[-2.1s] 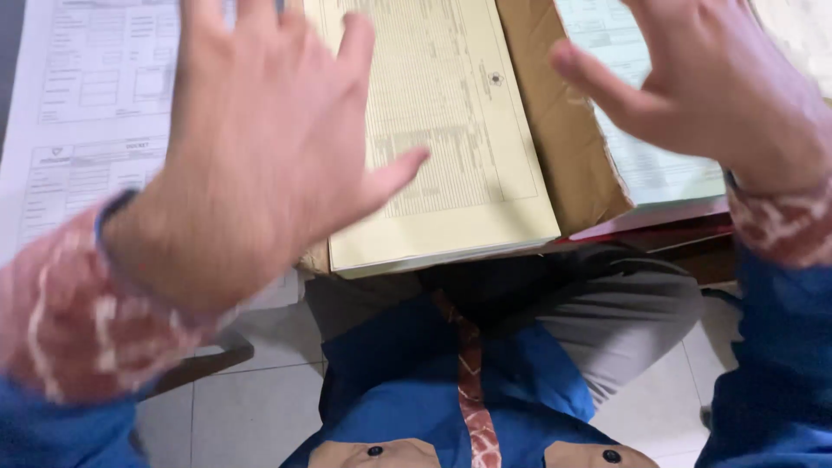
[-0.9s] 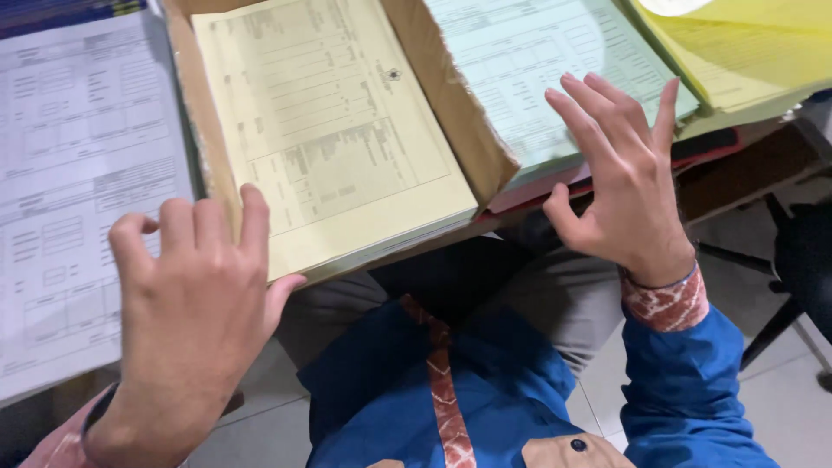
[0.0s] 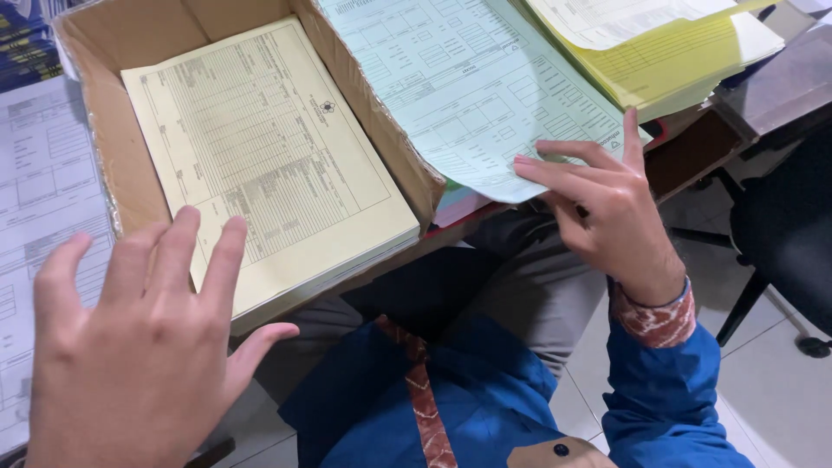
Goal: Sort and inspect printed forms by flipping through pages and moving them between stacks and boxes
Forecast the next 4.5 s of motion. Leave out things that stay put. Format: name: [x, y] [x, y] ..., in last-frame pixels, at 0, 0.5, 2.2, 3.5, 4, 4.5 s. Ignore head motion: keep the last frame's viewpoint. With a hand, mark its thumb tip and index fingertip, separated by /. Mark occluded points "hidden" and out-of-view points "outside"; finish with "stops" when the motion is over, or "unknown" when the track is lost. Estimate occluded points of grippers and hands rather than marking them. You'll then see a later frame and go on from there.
green docket form: [462, 72] [479, 63] [339, 324] [232, 199] [218, 155] [203, 129]
left hand: [294, 325]/[224, 216] [400, 248]/[407, 169] outside/[202, 404] [319, 359]/[246, 279] [277, 310]/[202, 235] [225, 291]/[120, 192]
right hand: [545, 189]/[519, 165] [525, 139]/[527, 148] [427, 447]/outside [336, 327]/[290, 220] [351, 251]/[348, 158] [328, 226]/[344, 139]

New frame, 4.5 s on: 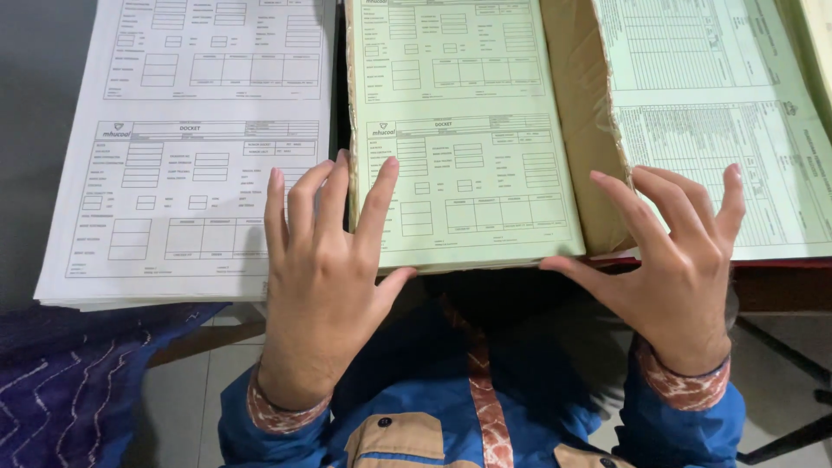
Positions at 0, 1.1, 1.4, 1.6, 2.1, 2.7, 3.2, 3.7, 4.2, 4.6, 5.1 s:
green docket form: [458, 107] [435, 133] hidden hidden hidden hidden hidden hidden hidden hidden hidden
white docket form: [202, 113] [201, 182] [414, 140] [468, 136] [456, 127] [475, 118] [475, 118] [475, 118] [475, 118] hidden hidden
yellow form with flower logo: [819, 39] [819, 39] [819, 39] [819, 39] [819, 39] [819, 39] outside outside [486, 208] [400, 182] [420, 148]
left hand: [410, 271]/[389, 158] [175, 340]/[176, 345] [484, 319]/[483, 316] [533, 298]/[534, 291] [518, 264]/[524, 232] [533, 257]/[529, 215] [576, 304]/[553, 258] [665, 316]/[664, 308] [371, 326]/[387, 300] [382, 320]/[374, 317] [368, 275]/[298, 225]
right hand: [536, 255]/[602, 180] [524, 252]/[575, 193] [547, 245]/[595, 180] [560, 276]/[621, 186] [574, 265]/[597, 232] [768, 274]/[807, 230] outside outside [546, 331]/[545, 331] [448, 325]/[440, 268] [533, 299]/[576, 205]

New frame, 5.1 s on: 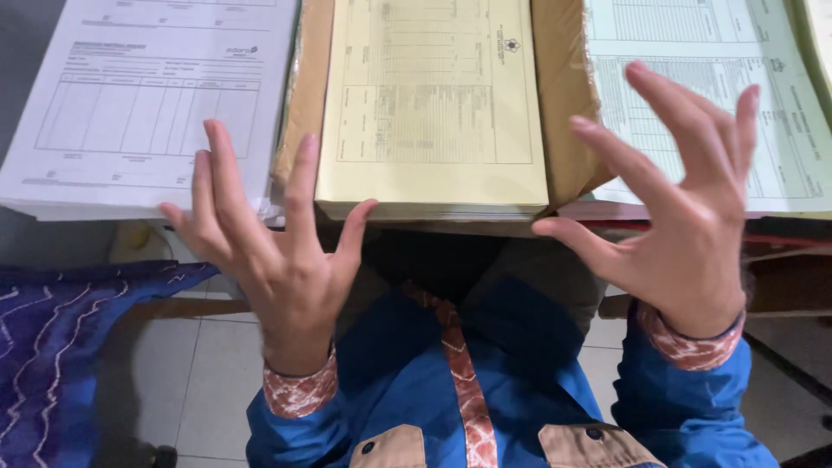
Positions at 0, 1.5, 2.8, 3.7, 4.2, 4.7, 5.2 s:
green checklist form: [702, 52] [462, 88] [460, 59] hidden hidden hidden hidden
white material request form: [156, 52] [156, 52] [156, 52] [455, 72] [471, 66] stops
left hand: [375, 197]/[312, 143] [382, 189]/[385, 195] [341, 223]/[237, 151] [557, 223]/[554, 214] [524, 223]/[532, 183] [410, 203]/[347, 149] [400, 191]/[349, 149]
right hand: [532, 226]/[579, 127] [501, 250]/[522, 158] [524, 207]/[563, 130] [646, 150]/[669, 45] [551, 198]/[581, 99] [532, 218]/[567, 156] [529, 212]/[565, 159]

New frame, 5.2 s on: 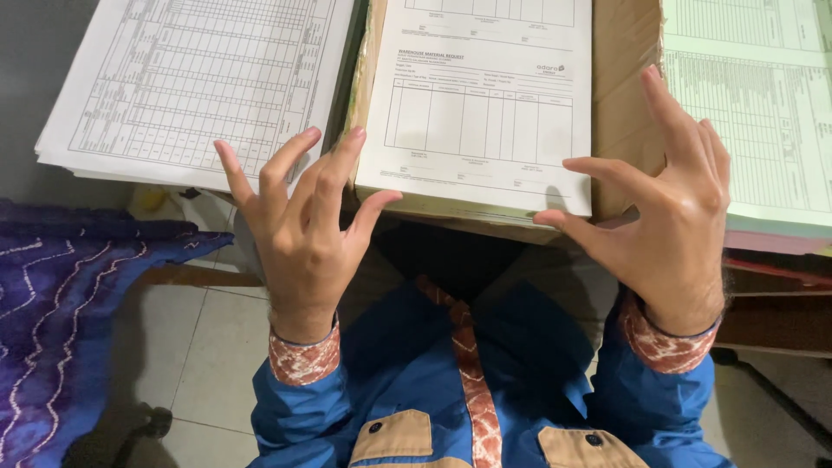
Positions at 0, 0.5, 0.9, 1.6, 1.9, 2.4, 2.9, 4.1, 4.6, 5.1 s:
yellow lined report form: hidden outside outside [756, 190] [603, 118] [495, 69] [486, 47] [385, 73] hidden hidden
green checklist form: [754, 58] [754, 58] [754, 58] [754, 58] [754, 58] [754, 58] [754, 58] [583, 53] [482, 51] [463, 60]
left hand: [406, 183]/[358, 135] [388, 205]/[319, 149] [387, 239]/[332, 217] [651, 281]/[664, 292] [489, 237]/[493, 233] [424, 220]/[419, 189] [427, 187]/[446, 166] [438, 208]/[446, 207] [368, 179]/[384, 160] [399, 184]/[350, 129]
right hand: [532, 218]/[574, 168] [737, 244]/[808, 147] outside [673, 321]/[671, 310] [689, 254]/[683, 249] [568, 170]/[552, 176] [531, 204]/[562, 142] [511, 191]/[501, 178] [519, 217]/[559, 140] [520, 218]/[566, 134]

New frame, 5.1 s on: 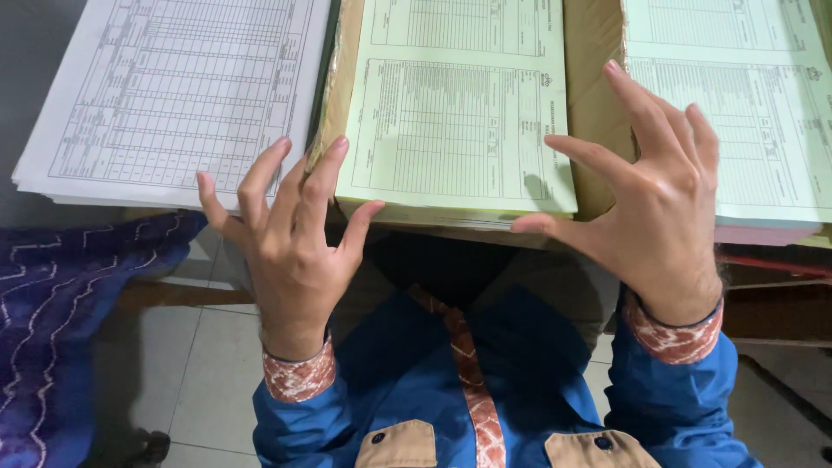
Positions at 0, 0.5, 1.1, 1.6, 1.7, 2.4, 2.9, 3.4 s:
white grid table form: [189, 58] [189, 58] [202, 64] [224, 110] [231, 111] [393, 165] [452, 91] [456, 111]
left hand: [390, 198]/[337, 145] [326, 232]/[269, 194] [217, 183]/[225, 169] [346, 220]/[323, 218] [396, 233]/[387, 237] [448, 411]/[470, 352] [487, 242]/[498, 231] [382, 239]/[303, 192]
right hand: [513, 225]/[554, 140] [540, 218]/[577, 165] [568, 198]/[584, 176] [561, 196]/[606, 101] [556, 205]/[622, 79] [520, 219]/[563, 127] [541, 256]/[548, 219] [525, 252]/[553, 217]

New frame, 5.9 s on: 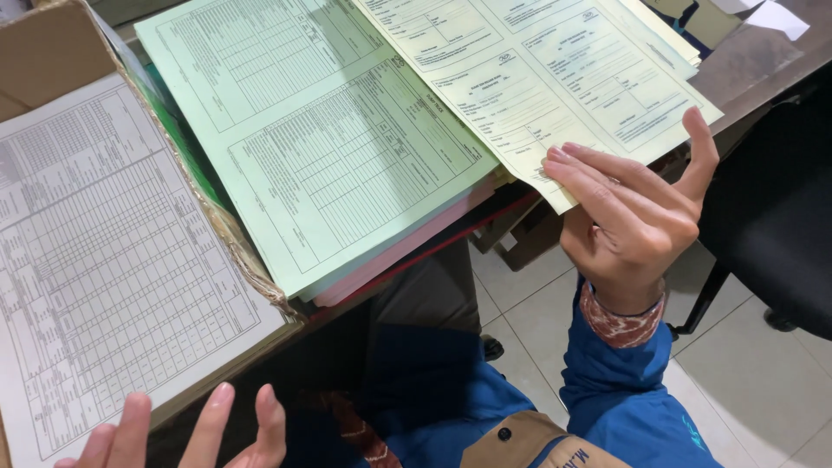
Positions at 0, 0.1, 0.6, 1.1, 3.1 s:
yellow four-panel form: [533, 58] [527, 58] [460, 88] [447, 99] [201, 184]
right hand: [566, 182]/[552, 168] [550, 181]/[551, 169] [496, 250]/[488, 228] [515, 219]/[534, 194] [546, 183]/[544, 153]

